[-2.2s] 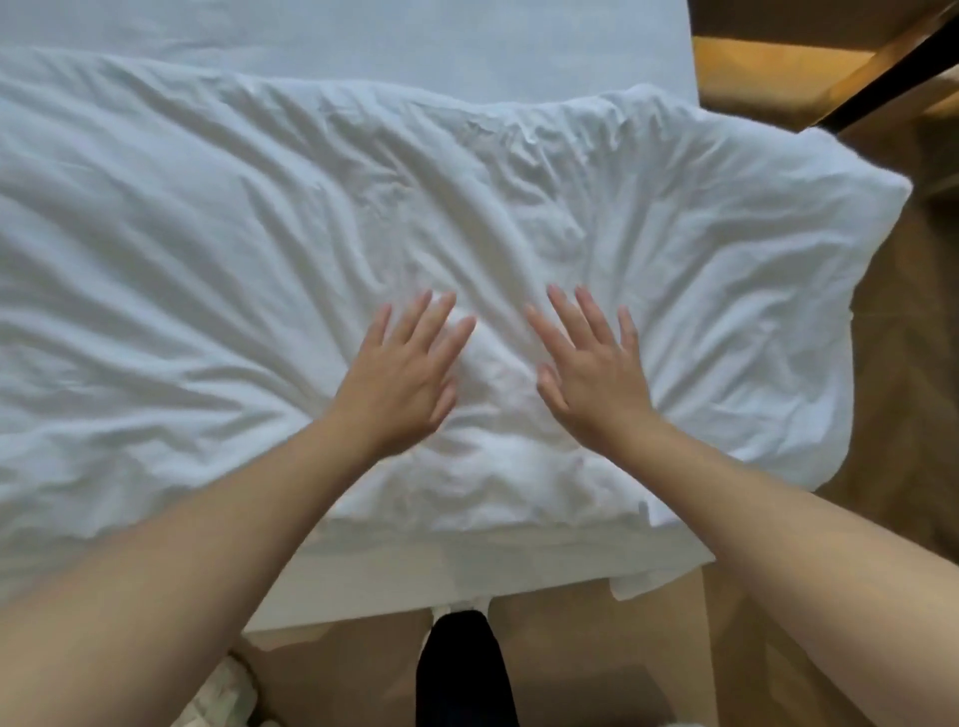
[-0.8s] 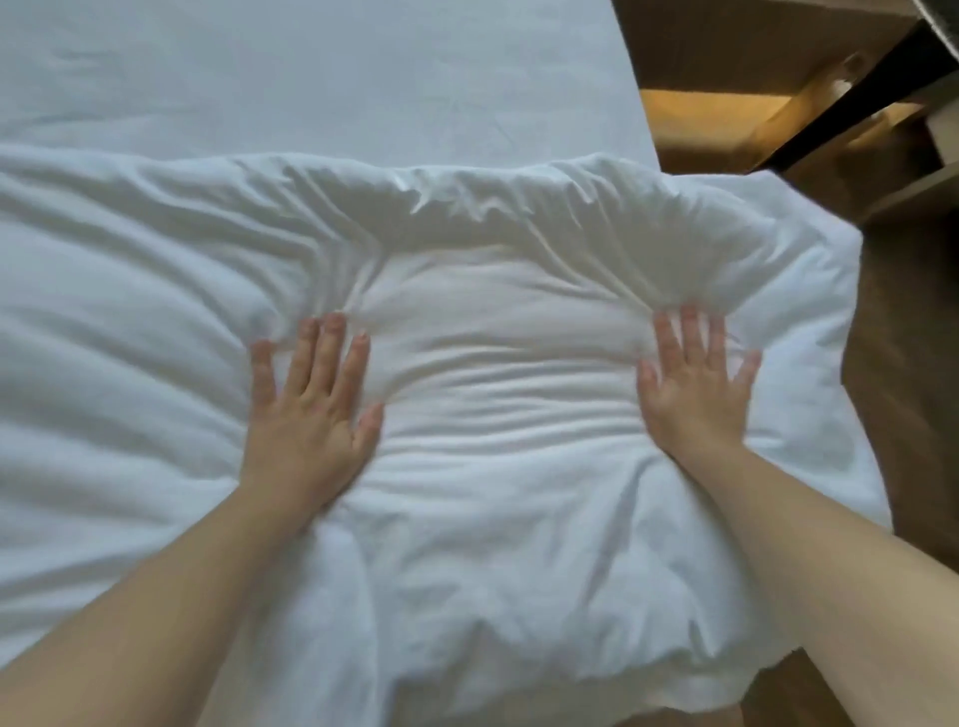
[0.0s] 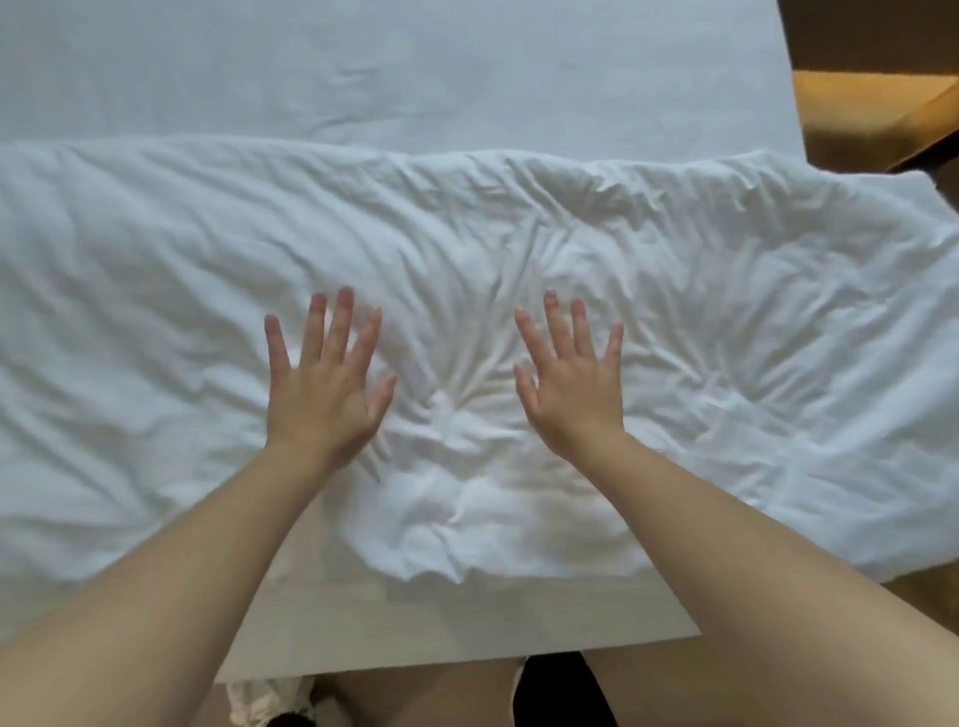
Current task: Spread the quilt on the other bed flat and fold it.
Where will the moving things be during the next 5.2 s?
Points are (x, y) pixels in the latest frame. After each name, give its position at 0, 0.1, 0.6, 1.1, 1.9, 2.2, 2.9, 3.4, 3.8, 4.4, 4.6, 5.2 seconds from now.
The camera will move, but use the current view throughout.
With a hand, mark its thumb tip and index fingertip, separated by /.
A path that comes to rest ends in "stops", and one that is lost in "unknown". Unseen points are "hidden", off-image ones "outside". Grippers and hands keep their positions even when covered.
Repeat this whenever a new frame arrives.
white quilt: (435, 367) (381, 360) (293, 363) (231, 381) (31, 411) outside outside outside outside outside outside outside
left hand: (389, 371)/(367, 308) (343, 303)/(315, 232) (196, 356)/(165, 301) (171, 494)/(148, 437) outside outside outside outside outside outside outside outside
right hand: (523, 364)/(527, 307) (416, 303)/(421, 243) (430, 327)/(461, 283) (358, 465)/(379, 411) (158, 494)/(184, 433) outside/(1, 359) outside/(0, 270) outside/(32, 311) outside outside outside outside

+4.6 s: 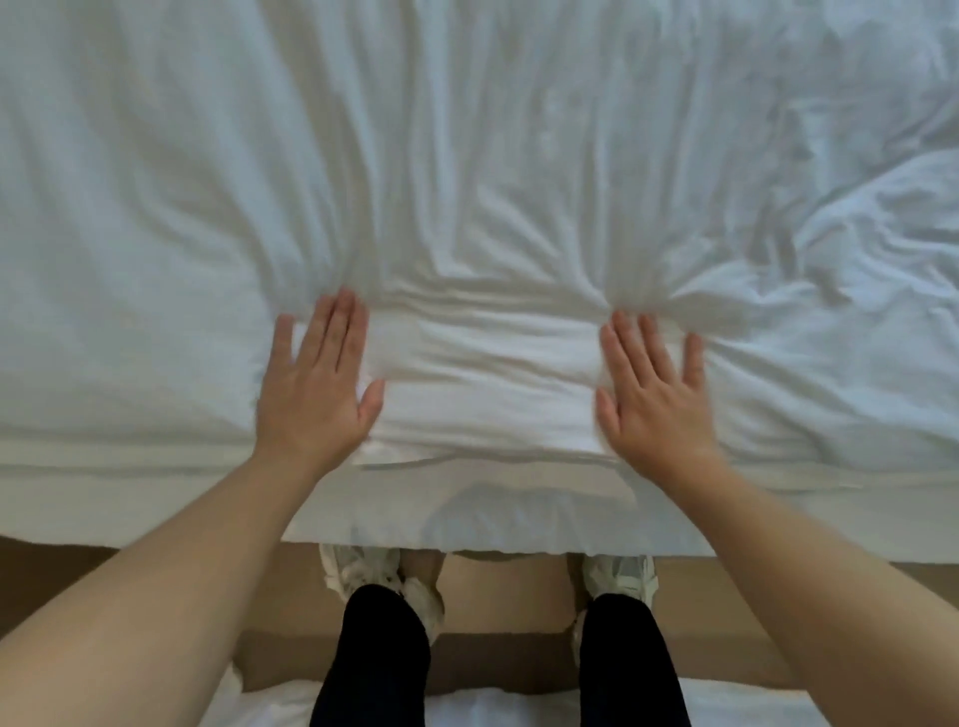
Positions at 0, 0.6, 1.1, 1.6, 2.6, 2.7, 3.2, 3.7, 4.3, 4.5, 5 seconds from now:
white quilt: (479, 232) (335, 192) (316, 217) (160, 186) (124, 184) (99, 190) (33, 205) outside (418, 147) (533, 206) (886, 144)
left hand: (374, 378)/(348, 311) (176, 312)/(121, 252) (266, 154)/(246, 87) (62, 102)/outside outside outside outside outside (246, 393)/(301, 405) (309, 384)/(391, 410) (543, 357)/(664, 402)
right hand: (601, 391)/(613, 332) (439, 300)/(473, 241) (340, 143)/(349, 76) (177, 127)/(201, 58) (57, 338)/(71, 265) (0, 352)/(24, 267) outside unknown

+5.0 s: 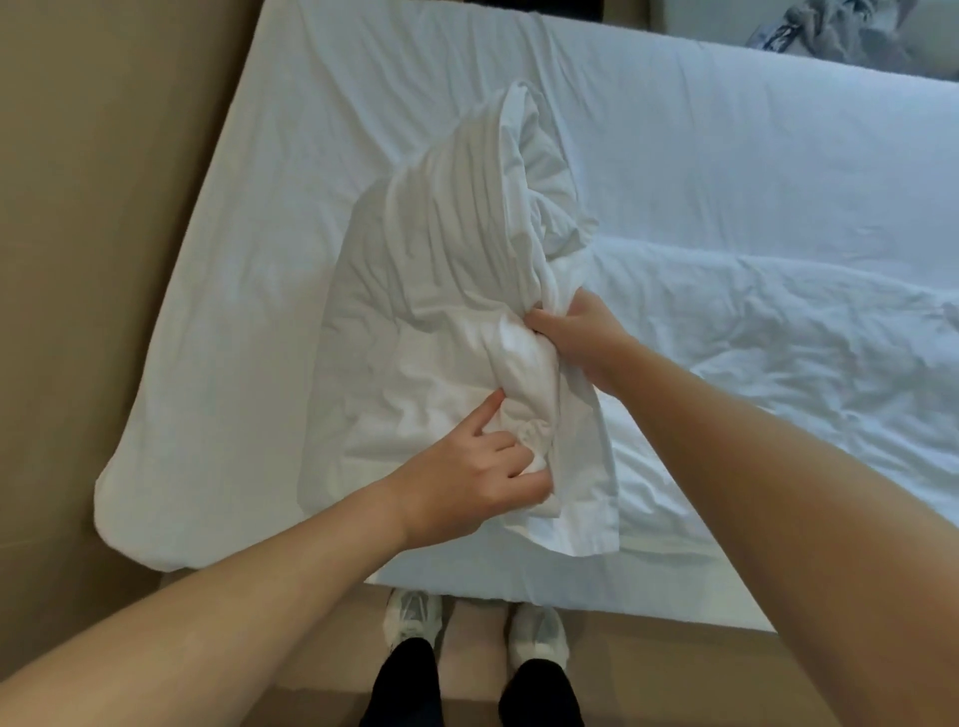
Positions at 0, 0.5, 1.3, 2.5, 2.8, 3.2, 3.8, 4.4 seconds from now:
white quilt: (584, 390) (802, 394) (717, 396) (710, 380) (749, 384) (779, 395) (840, 417) (824, 426)
left hand: (486, 445)/(521, 461) (808, 492)/(836, 507) (670, 352)/(661, 307) (624, 288)/(599, 259) (691, 336)/(659, 300) (714, 458)/(683, 419) (680, 532)/(663, 479) (606, 560)/(591, 498)
right hand: (528, 311)/(533, 308) (810, 367)/(799, 344) (742, 334)/(764, 292) (798, 256)/(800, 260) (821, 259)/(804, 276) (814, 441)/(814, 456) (863, 567)/(881, 573) (872, 580)/(862, 570)

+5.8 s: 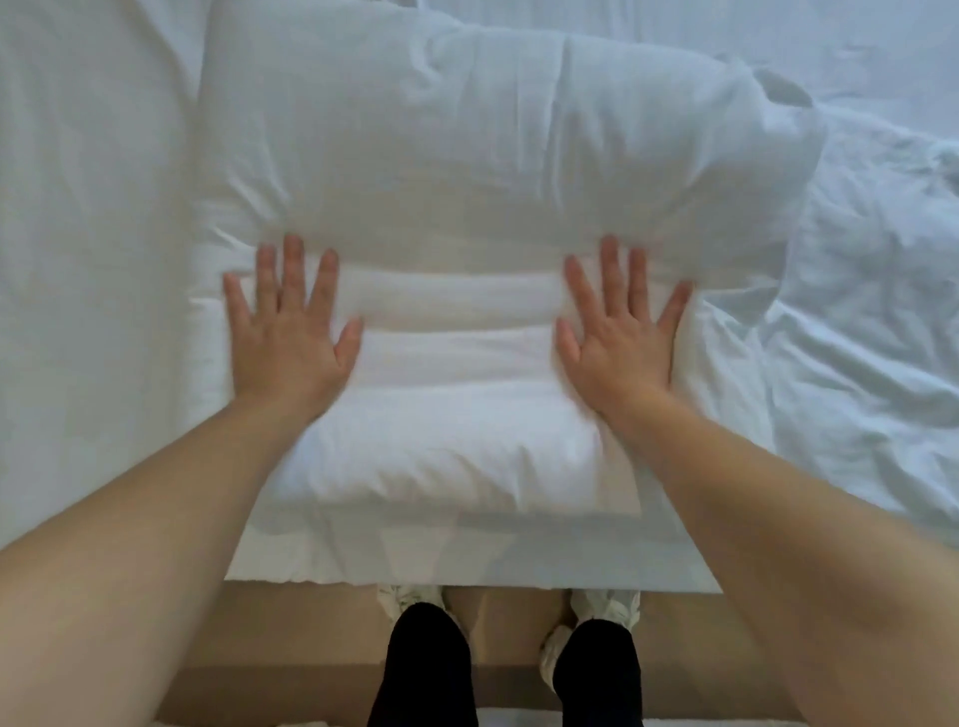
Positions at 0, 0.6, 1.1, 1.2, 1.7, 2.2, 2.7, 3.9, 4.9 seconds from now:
white quilt: (524, 285) (725, 304) (840, 317) (839, 314) (629, 313) (500, 292) (461, 282) (929, 338) outside
left hand: (354, 322)/(325, 265) (674, 426)/(653, 367) (784, 471)/(762, 418) (796, 469)/(760, 417) (468, 294)/(405, 246) (143, 222)/(157, 248) (385, 234)/(326, 172) outside outside
right hand: (564, 324)/(574, 266) (855, 397)/(889, 359) (942, 447)/outside (909, 432)/(930, 407) (682, 241)/(690, 247) (589, 235)/(638, 246) (551, 141)/(643, 102) outside outside

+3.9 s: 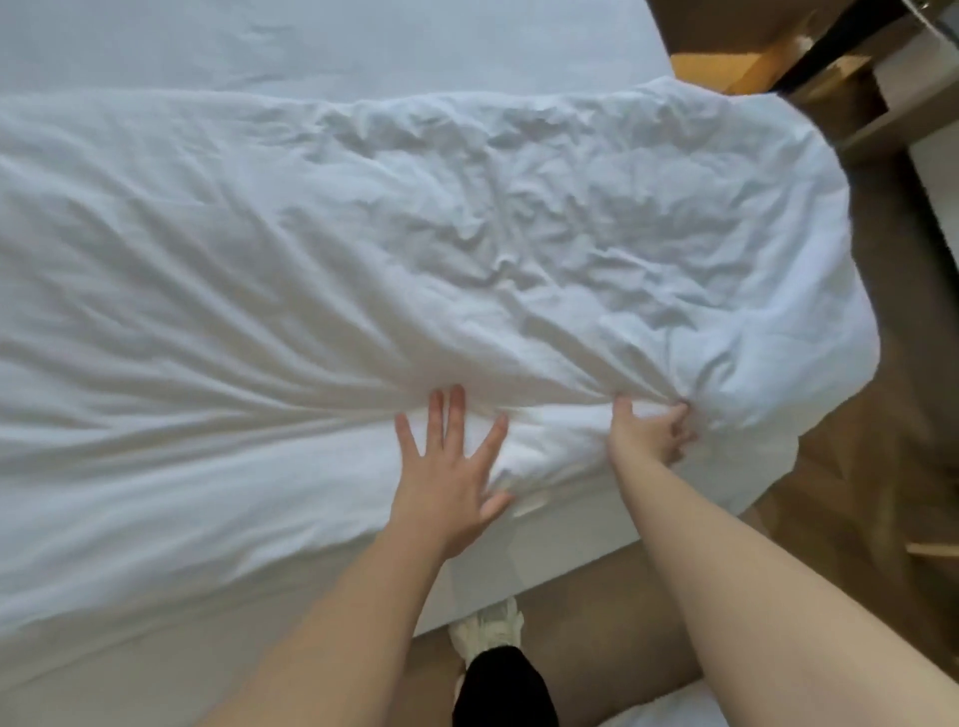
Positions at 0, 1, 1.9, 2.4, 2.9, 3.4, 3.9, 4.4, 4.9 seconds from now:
white quilt: (420, 307) (452, 279) (47, 305) outside outside outside (56, 337) (58, 364) outside
left hand: (514, 481)/(500, 407) (538, 287)/(521, 295) unknown
right hand: (625, 395)/(690, 407) (621, 263)/(638, 249) (368, 498)/(288, 489) (185, 567)/(143, 469) (156, 360)/(171, 296) (134, 244)/(133, 179) (235, 341)/(239, 275) (258, 457)/(244, 386) outside

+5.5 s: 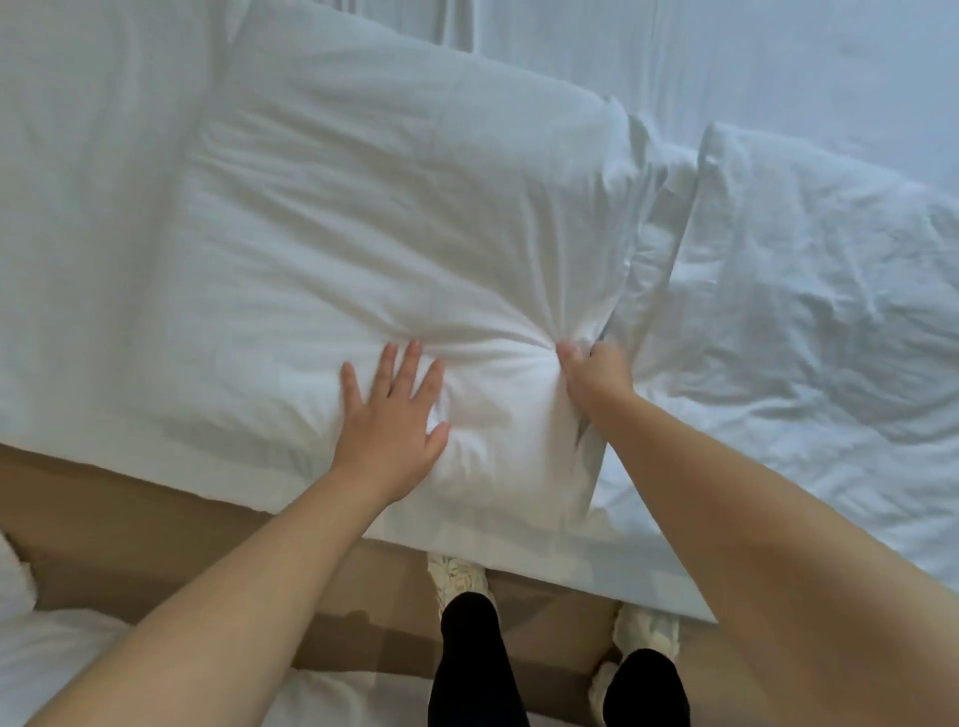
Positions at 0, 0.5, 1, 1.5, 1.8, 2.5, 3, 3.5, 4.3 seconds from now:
white quilt: (539, 300) (609, 297) (730, 351) (842, 374) outside (375, 179) (411, 233) (432, 236) (288, 192)
left hand: (449, 412)/(434, 353) (688, 467)/(696, 397) (847, 516)/(846, 435) outside/(945, 408) outside (102, 221)/(129, 194) (276, 266)/(148, 240) (290, 251)/(275, 259) (125, 142)/(81, 73)
right hand: (565, 339)/(571, 357) (731, 408)/(753, 357) (931, 446)/outside outside outside (235, 246)/(215, 212) (467, 276)/(491, 203) (620, 273)/(604, 308) (344, 199)/(385, 111)

